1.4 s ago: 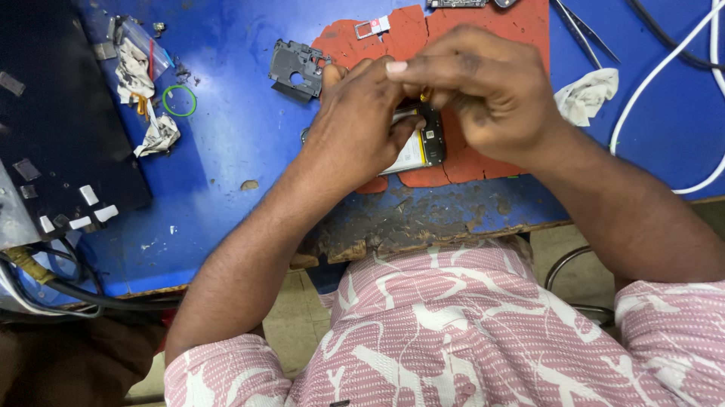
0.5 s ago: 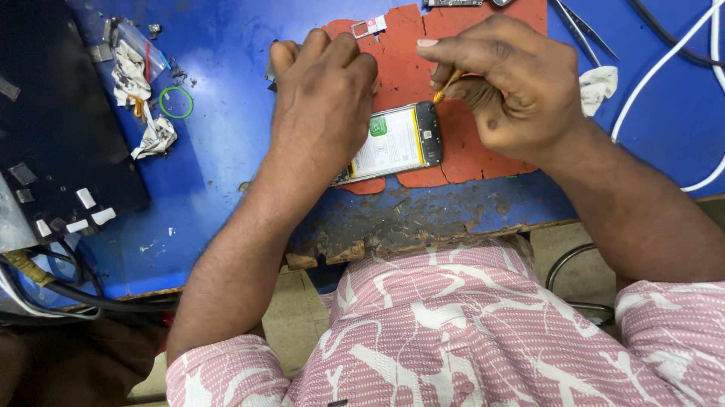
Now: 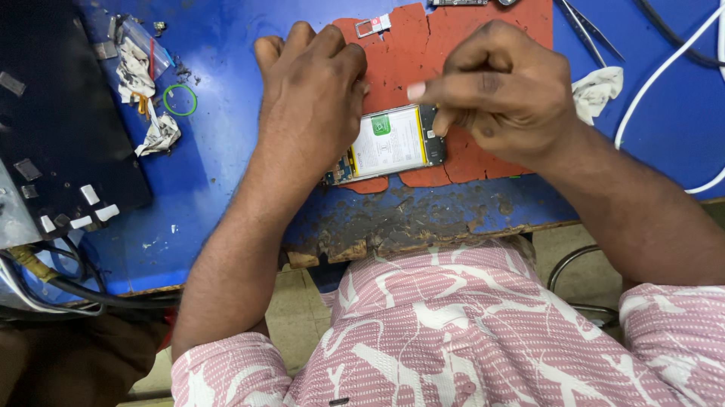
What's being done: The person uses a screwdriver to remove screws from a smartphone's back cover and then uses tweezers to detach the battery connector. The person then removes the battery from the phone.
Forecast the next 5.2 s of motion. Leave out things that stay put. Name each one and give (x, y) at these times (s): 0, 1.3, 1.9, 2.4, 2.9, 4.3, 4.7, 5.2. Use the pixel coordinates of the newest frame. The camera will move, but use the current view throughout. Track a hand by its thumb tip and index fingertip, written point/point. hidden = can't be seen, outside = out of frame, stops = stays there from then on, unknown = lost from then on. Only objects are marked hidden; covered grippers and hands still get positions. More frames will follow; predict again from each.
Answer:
yellow precision screwdriver: (437, 104) hidden hidden hidden (442, 99) (421, 111) hidden hidden
left hand: (363, 80)/(359, 70) (404, 125)/(401, 107) (402, 127)/(393, 112) (404, 126)/(395, 111) (408, 117)/(399, 106) (395, 98)/(389, 82) (404, 130)/(410, 105) (405, 126)/(410, 101)
right hand: (470, 87)/(423, 91) (471, 92)/(419, 88) (469, 96)/(415, 90) (471, 99)/(416, 99) (477, 80)/(423, 64) (443, 133)/(404, 139) (452, 125)/(397, 124) (436, 134)/(393, 136)

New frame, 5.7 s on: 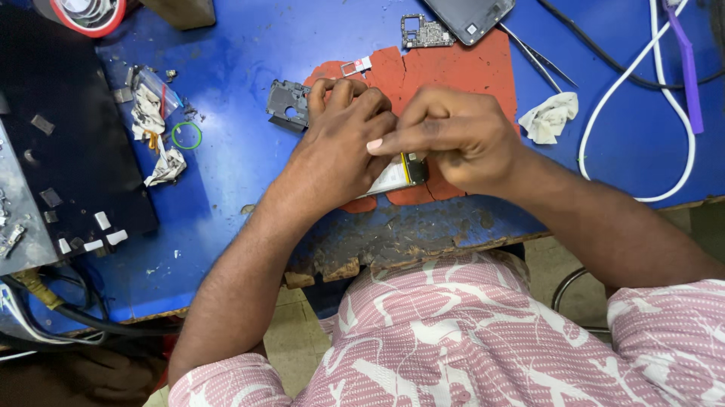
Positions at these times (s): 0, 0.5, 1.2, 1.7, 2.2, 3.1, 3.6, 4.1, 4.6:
yellow precision screwdriver: hidden hidden (409, 139) (410, 145) (423, 134) hidden hidden hidden hidden
opened smartphone with white battery: (374, 172) (373, 171) (373, 171) (374, 171) (374, 170) (363, 170) (368, 169) (359, 166) (360, 165)
left hand: (387, 156)/(393, 128) (392, 156)/(395, 129) (392, 157)/(392, 126) (395, 155)/(396, 120) (412, 159)/(405, 136) (358, 119)/(350, 106) (404, 154)/(403, 124) (417, 157)/(417, 154) (411, 164)/(409, 153)
right hand: (429, 142)/(377, 145) (430, 140)/(378, 140) (447, 136)/(382, 124) (442, 134)/(387, 131) (428, 124)/(414, 99) (448, 132)/(406, 137) (449, 132)/(395, 132) (445, 139)/(409, 145) (433, 140)/(399, 147)

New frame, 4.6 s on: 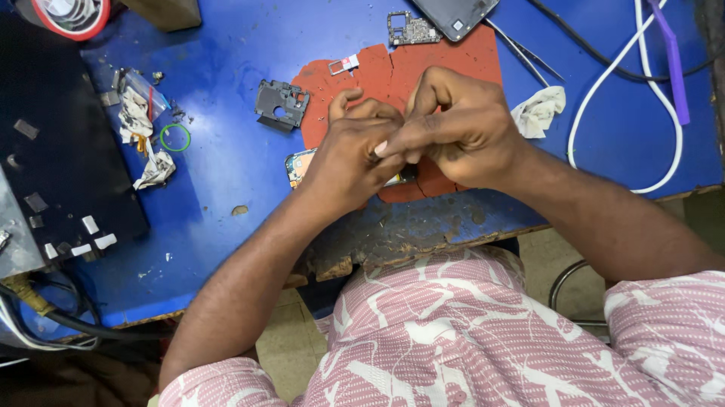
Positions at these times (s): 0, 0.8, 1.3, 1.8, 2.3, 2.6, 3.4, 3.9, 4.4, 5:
yellow precision screwdriver: hidden (398, 145) (407, 136) (409, 139) (411, 135) (413, 130) hidden hidden hidden hidden
left hand: (402, 162)/(400, 150) (390, 145)/(396, 128) (392, 152)/(393, 117) (392, 151)/(391, 117) (396, 148)/(400, 125) (405, 157)/(404, 128) (357, 110)/(350, 99) (381, 150)/(385, 132) (379, 152)/(387, 129) (378, 148)/(387, 126)
right hand: (423, 136)/(389, 145) (431, 126)/(390, 132) (435, 119)/(389, 121) (441, 124)/(379, 123) (440, 117)/(388, 116) (421, 111)/(393, 99) (419, 138)/(378, 146) (417, 152)/(370, 154) (425, 147)/(371, 151) (434, 143)/(378, 142)

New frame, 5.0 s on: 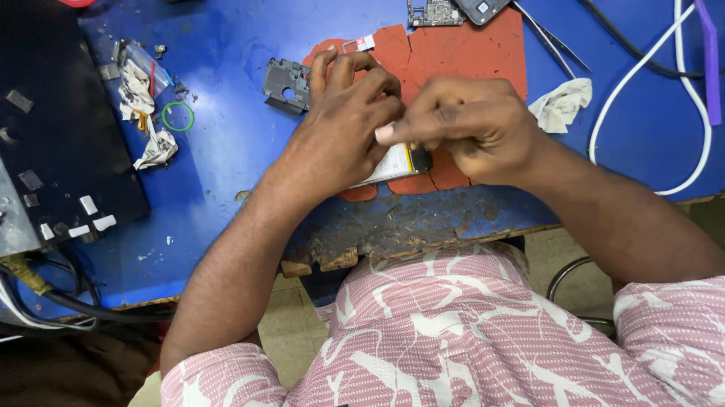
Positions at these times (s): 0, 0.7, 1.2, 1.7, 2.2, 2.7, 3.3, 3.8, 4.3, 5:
yellow precision screwdriver: hidden hidden (443, 115) (432, 125) hidden hidden hidden hidden hidden hidden
opened smartphone with white battery: (372, 158) (370, 160) (367, 156) (366, 156) (368, 157) (370, 156) (360, 152) stops
left hand: (388, 137)/(398, 115) (392, 133)/(401, 117) (406, 142)/(406, 132) (354, 87)/(354, 80) (395, 151)/(402, 129) (391, 151)/(397, 131) (415, 167)/(410, 149) (414, 167)/(412, 156) (416, 157)/(391, 154) (395, 148)/(406, 131)
right hand: (447, 134)/(390, 131) (437, 129)/(389, 128) (439, 104)/(427, 84) (441, 113)/(404, 104) (456, 146)/(404, 156) (434, 134)/(407, 143) (436, 136)/(404, 145) (416, 160)/(401, 151) (434, 153)/(395, 162) (416, 163)/(397, 148)

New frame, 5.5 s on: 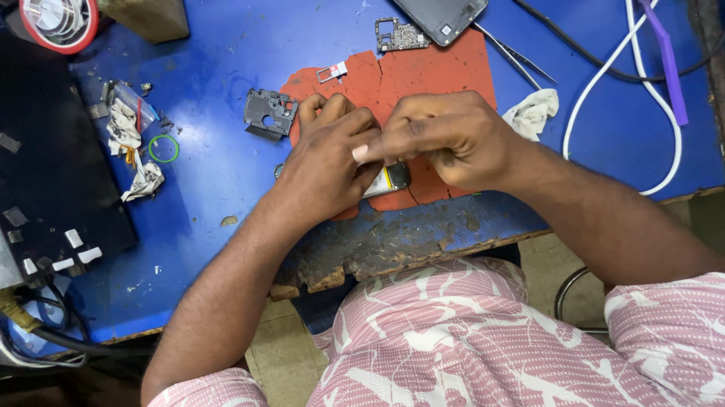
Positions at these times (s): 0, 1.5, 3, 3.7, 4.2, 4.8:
left hand: (380, 167)/(382, 156) (386, 162)/(388, 148) (378, 183)/(372, 164) (387, 210)/(377, 197) (373, 190)/(382, 171) (362, 170)/(370, 156)
right hand: (430, 148)/(366, 152) (431, 139)/(375, 139) (408, 195)/(356, 213) (407, 199)/(371, 222) (391, 211)/(364, 211) (393, 200)/(361, 202)

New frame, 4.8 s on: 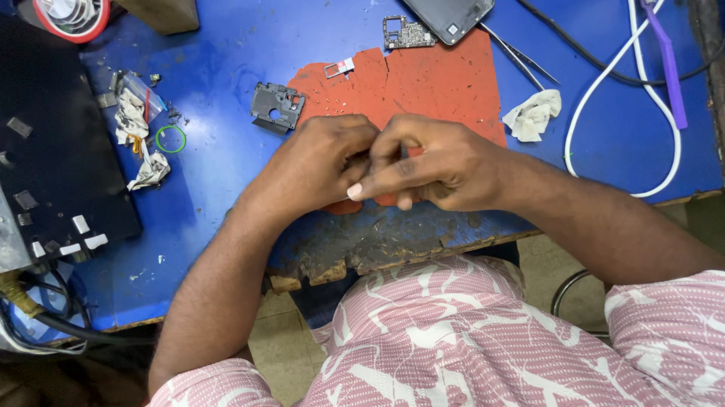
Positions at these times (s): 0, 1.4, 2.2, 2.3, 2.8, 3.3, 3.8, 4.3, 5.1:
yellow precision screwdriver: hidden hidden (437, 106) (430, 120) (417, 156) hidden hidden hidden hidden
left hand: (365, 165)/(373, 152) (368, 143)/(371, 127) (359, 127)/(372, 120) (347, 111)/(353, 106) (341, 106)/(348, 102) (394, 192)/(400, 179) (405, 203)/(396, 187) (405, 190)/(396, 173) (374, 179)/(385, 159)
right hand: (395, 195)/(364, 195) (416, 181)/(376, 182) (425, 103)/(418, 79) (421, 115)/(409, 92) (441, 147)/(389, 150) (413, 191)/(385, 191) (417, 198)/(385, 202) (416, 186)/(379, 199) (430, 183)/(385, 202)

